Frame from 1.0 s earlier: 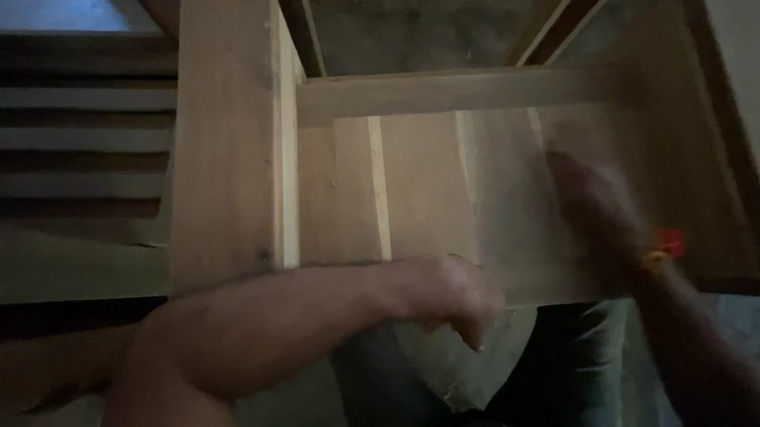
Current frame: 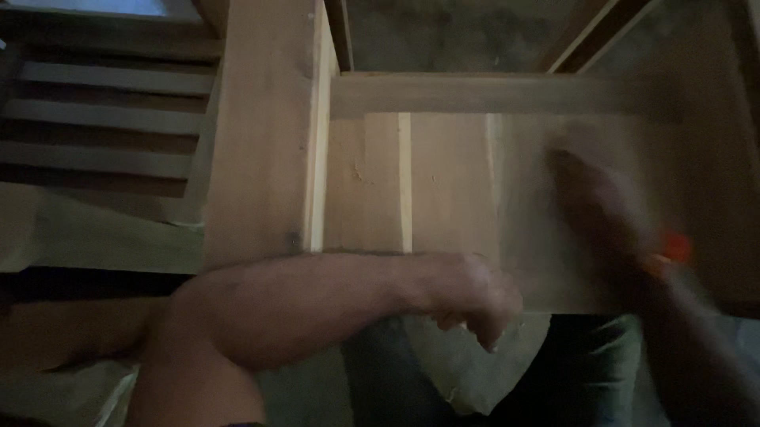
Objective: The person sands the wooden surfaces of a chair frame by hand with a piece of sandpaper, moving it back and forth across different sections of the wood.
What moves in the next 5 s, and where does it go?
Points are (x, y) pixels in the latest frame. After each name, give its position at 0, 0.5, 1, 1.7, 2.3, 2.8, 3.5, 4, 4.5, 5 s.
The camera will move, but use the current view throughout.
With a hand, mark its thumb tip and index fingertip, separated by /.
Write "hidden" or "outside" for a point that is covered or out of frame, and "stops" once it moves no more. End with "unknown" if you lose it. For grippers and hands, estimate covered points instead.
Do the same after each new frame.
piece of sandpaper: (565, 159) (489, 168) (513, 178) (401, 183) (594, 242) (377, 233) (507, 218) (484, 234) (503, 240) (538, 243)
left hand: (489, 347)/(465, 331) (484, 354)/(480, 341) (470, 356)/(473, 341) (356, 79)/(353, 59) (328, 85)/(246, 44) (326, 94)/(234, 51) (319, 105)/(241, 64) (316, 107)/(243, 65) (317, 111)/(248, 68) (313, 107)/(238, 57)
right hand: (549, 196)/(541, 165) (511, 209)/(500, 181) (504, 224)/(489, 196) (404, 229)/(390, 202) (590, 262)/(595, 235) (375, 268)/(357, 245) (516, 242)/(522, 221) (488, 282)/(482, 247) (504, 275)/(506, 241) (546, 281)/(534, 246)

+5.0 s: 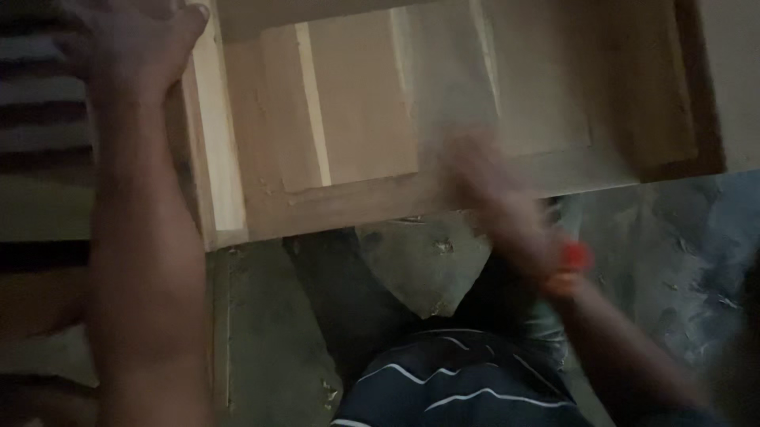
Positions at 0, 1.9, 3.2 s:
piece of sandpaper: (461, 152) (283, 143) (302, 166)
left hand: (199, 24)/outside outside outside
right hand: (470, 191)/(456, 156) (300, 174)/(274, 156) (314, 198)/(285, 171)

